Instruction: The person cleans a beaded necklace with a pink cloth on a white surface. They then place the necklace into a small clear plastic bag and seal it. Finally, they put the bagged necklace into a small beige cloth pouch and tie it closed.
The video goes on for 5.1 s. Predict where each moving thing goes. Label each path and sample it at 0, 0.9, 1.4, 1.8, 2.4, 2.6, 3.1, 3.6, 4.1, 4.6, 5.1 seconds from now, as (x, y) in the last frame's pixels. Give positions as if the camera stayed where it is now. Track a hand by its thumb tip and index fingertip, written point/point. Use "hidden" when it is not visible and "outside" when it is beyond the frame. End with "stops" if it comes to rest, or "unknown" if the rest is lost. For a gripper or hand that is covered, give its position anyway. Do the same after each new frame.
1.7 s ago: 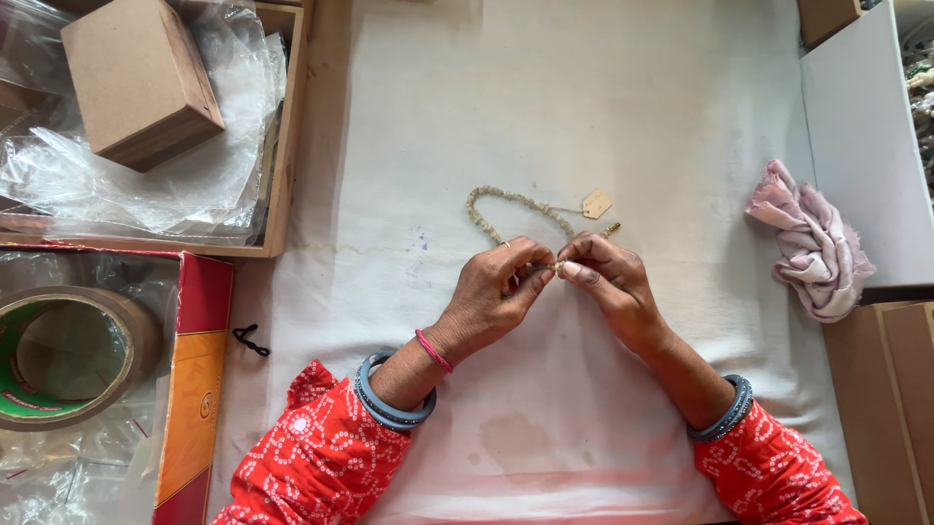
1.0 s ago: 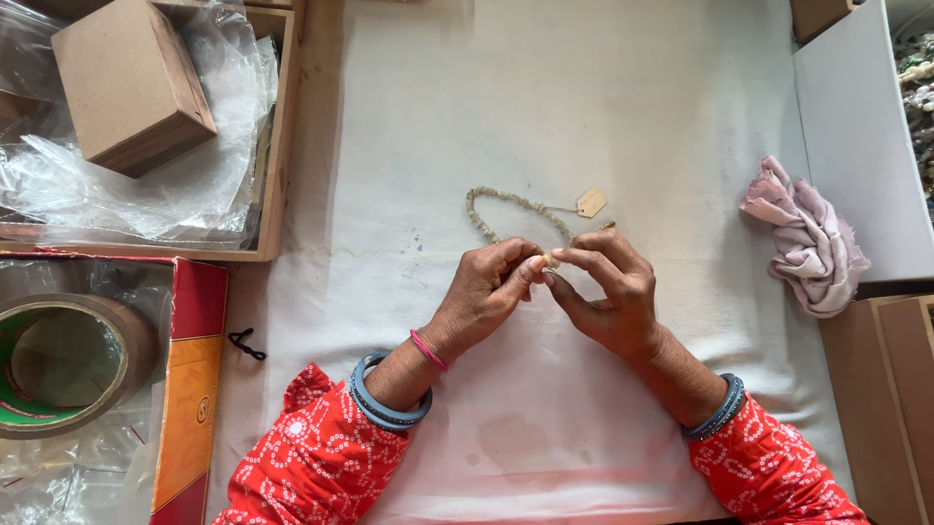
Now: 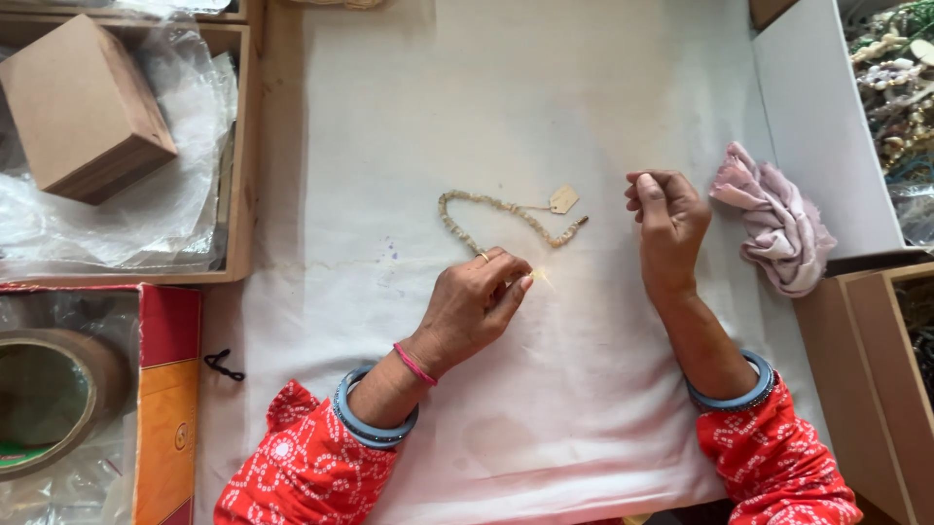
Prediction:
pale beaded necklace with tag: (499, 222) (500, 220) (499, 217) (483, 228) (494, 241) (499, 248) (541, 249) (519, 236) (506, 242) (501, 246) (521, 262)
left hand: (529, 280)/(525, 275) (525, 274)/(521, 270) (535, 287)/(543, 251) (503, 252)/(525, 256) (512, 275)/(535, 271) (516, 283)/(541, 285) (511, 275)/(529, 276) (463, 224)/(492, 206) (459, 216)/(473, 189) (484, 238)/(492, 208) (502, 263)/(521, 255)
right hand: (644, 180)/(628, 179) (580, 226)/(579, 216) (595, 200)/(602, 195) (529, 269)/(536, 269) (536, 278)/(507, 234) (532, 277)/(514, 252) (570, 224)/(571, 216) (542, 239)/(550, 221) (526, 257)/(529, 247) (514, 276)/(513, 262) (524, 252)/(523, 232)

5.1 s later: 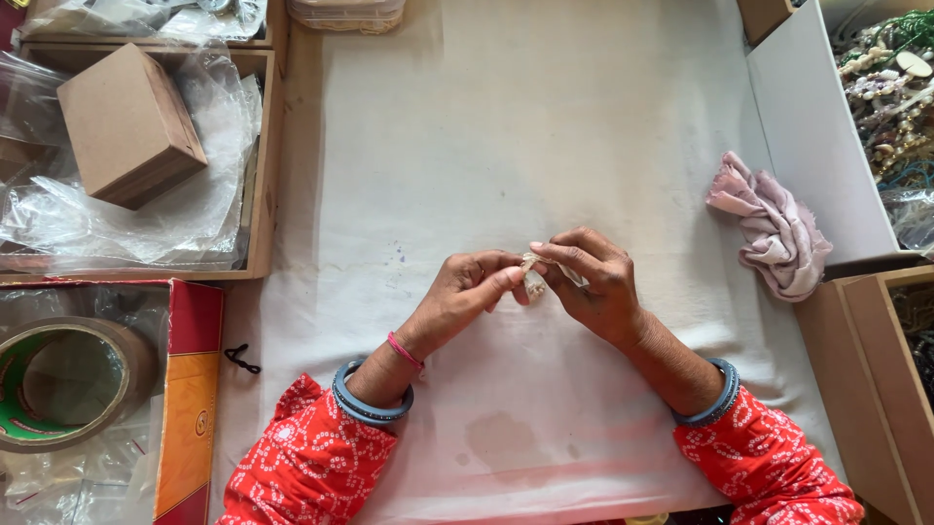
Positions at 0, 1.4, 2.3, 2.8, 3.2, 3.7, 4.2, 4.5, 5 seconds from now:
pale beaded necklace with tag: (533, 273) (526, 268) (501, 222) (517, 265) stops
left hand: (513, 273)/(533, 266) (516, 266)/(525, 269) (481, 237)/(510, 210) (527, 283)/(525, 259) (520, 274)/(527, 260) (513, 268)/(524, 265) (521, 281)/(529, 265) (521, 274)/(529, 264) (525, 269)/(528, 262)
right hand: (535, 263)/(534, 243) (534, 268)/(536, 252) (537, 268)/(524, 250) (539, 267)/(529, 254) (542, 260)/(539, 244) (541, 271)/(539, 232) (526, 284)/(519, 243) (530, 276)/(519, 237) (535, 271)/(522, 240)

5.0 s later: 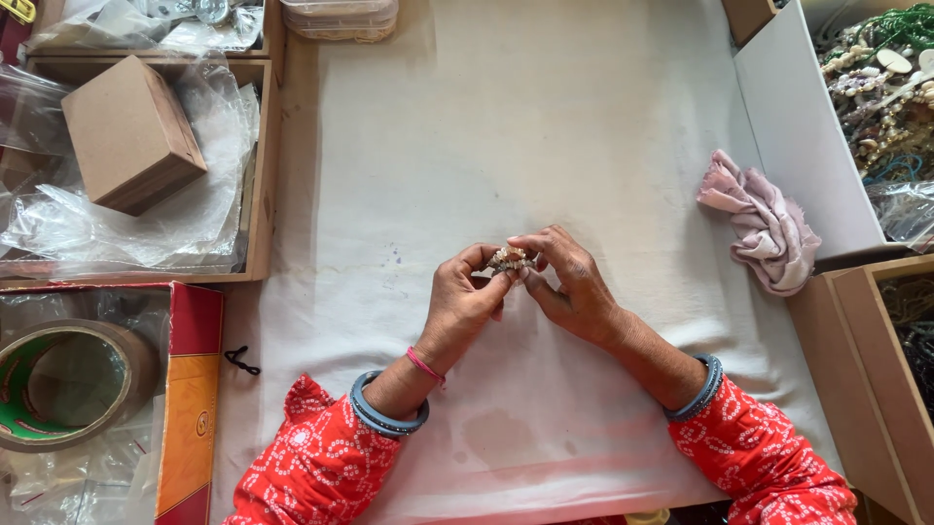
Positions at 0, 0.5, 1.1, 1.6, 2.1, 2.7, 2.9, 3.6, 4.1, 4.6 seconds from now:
pale beaded necklace with tag: (508, 262) (505, 261) (507, 265) (523, 257) (533, 234) (548, 229) stops
left hand: (516, 270)/(519, 263) (507, 264)/(504, 250) (511, 276)/(501, 228) (513, 270)/(512, 252) (496, 265)/(493, 234) (505, 277)/(507, 254) (510, 284)/(514, 249) (540, 286)/(530, 235) (547, 278)/(536, 216) (421, 362)/(404, 316)
right hand: (526, 272)/(512, 241) (522, 275)/(502, 238) (520, 273)/(507, 244) (530, 264)/(523, 241) (544, 227)/(534, 210) (567, 216)/(571, 198) (578, 215)/(567, 194) (606, 241)/(595, 211) (589, 239)/(585, 209) (598, 232)/(595, 212)

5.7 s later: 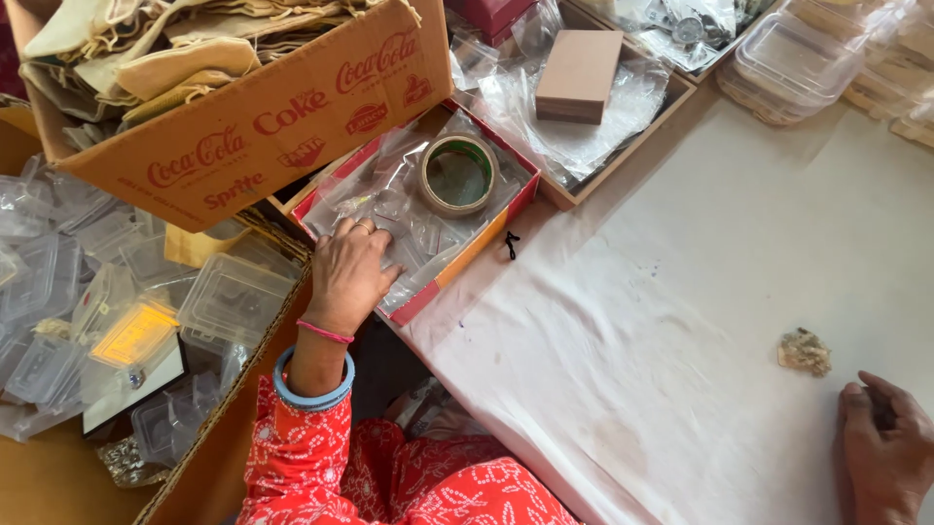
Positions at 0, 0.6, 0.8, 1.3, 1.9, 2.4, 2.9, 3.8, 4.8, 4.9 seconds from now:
small clear zip bag: hidden (451, 233) (651, 300) (780, 359) (782, 371) (777, 377) (787, 365) (789, 368) (786, 374) (781, 379)
left hand: (401, 271)/(384, 247) (441, 242)/(431, 239) (639, 284)/(637, 281) (786, 349)/(787, 349) (790, 400)/(816, 335) (781, 408)/(825, 350) (799, 382)/(789, 373) (778, 363)/(779, 355) (781, 392)/(816, 341) (775, 387)/(811, 350)
right hand: (857, 396)/(866, 392) (851, 392)/(855, 386) (844, 381)/(848, 372) (792, 387)/(790, 371) (794, 393)/(785, 387) (790, 391)/(785, 376) (783, 383)/(790, 378) (795, 384)/(800, 387) (764, 383)/(753, 371) (753, 383)/(765, 366)

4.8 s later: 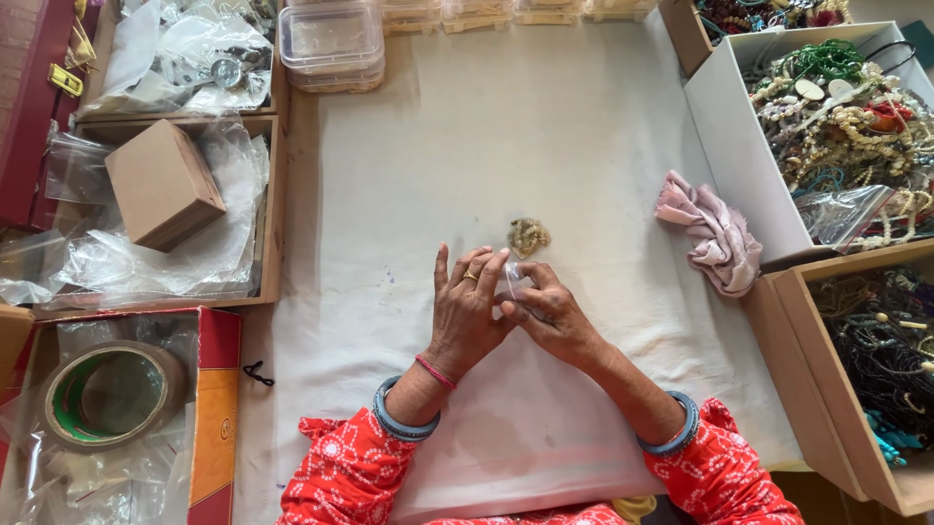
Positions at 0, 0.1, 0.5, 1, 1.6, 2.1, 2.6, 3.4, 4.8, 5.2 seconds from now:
pale beaded necklace with tag: (528, 236) (528, 236) (528, 236) (523, 232) (522, 249) (530, 250) (542, 248) (525, 274) (503, 281) (507, 276)
small clear zip bag: (511, 284) (512, 289) (496, 283) (482, 274) (482, 274) (486, 274) (486, 276) (487, 280) (492, 282) (485, 279)
left hand: (520, 299)/(503, 247) (515, 296)/(507, 254) (522, 290)/(491, 251) (516, 284)/(476, 237) (516, 285)/(477, 239) (517, 288)/(480, 240) (517, 292)/(484, 241) (519, 301)/(493, 250) (514, 297)/(498, 254) (517, 292)/(490, 237)
right hand: (505, 306)/(495, 298) (500, 311)/(498, 286) (503, 305)/(497, 277) (521, 235)/(532, 222) (525, 254)/(526, 219) (523, 260)/(540, 238) (529, 255)/(534, 241) (508, 287)/(508, 272) (505, 278)/(503, 269) (494, 296)/(492, 277)

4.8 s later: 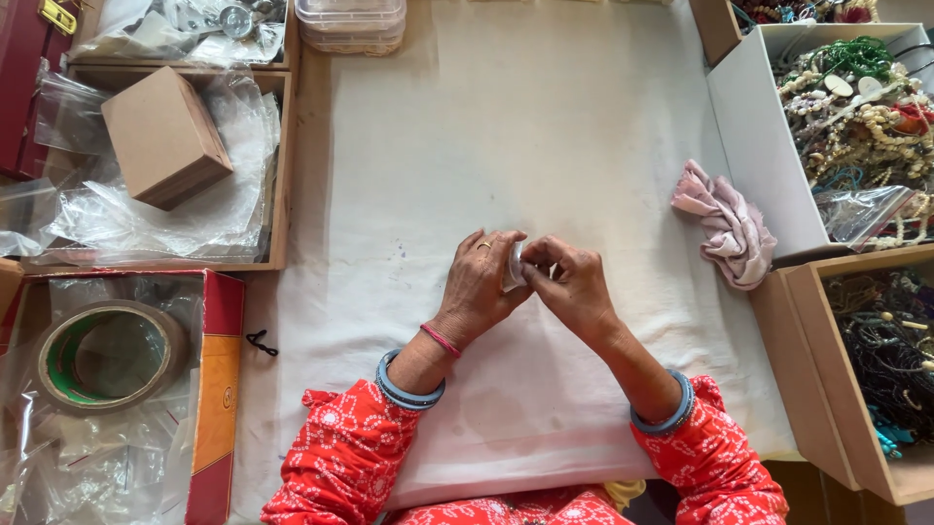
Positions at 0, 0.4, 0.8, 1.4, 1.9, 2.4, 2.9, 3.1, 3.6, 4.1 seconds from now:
pale beaded necklace with tag: (518, 265) (524, 261) (529, 256) (517, 260) (510, 255) (502, 247) (517, 268) (521, 277) (537, 259) (542, 240)
small clear zip bag: (514, 265) (508, 261) (528, 249) (516, 251) (509, 247) (498, 240) (517, 259) (520, 269) (539, 253) (546, 240)
left hand: (534, 282)/(522, 237) (538, 277)/(516, 219) (513, 246)/(519, 223) (494, 238)/(518, 235) (493, 234)/(516, 235) (485, 230)/(503, 227) (504, 245)/(517, 242) (515, 254)/(520, 246) (519, 260)/(520, 247) (485, 236)/(492, 229)
right hand: (527, 262)/(525, 253) (516, 279)/(516, 260) (553, 249)/(546, 248) (532, 263)/(531, 254) (540, 257)/(538, 248) (550, 245)/(545, 245) (534, 257)/(538, 240) (539, 256)/(535, 245) (557, 239)/(551, 244) (564, 231)/(556, 236)

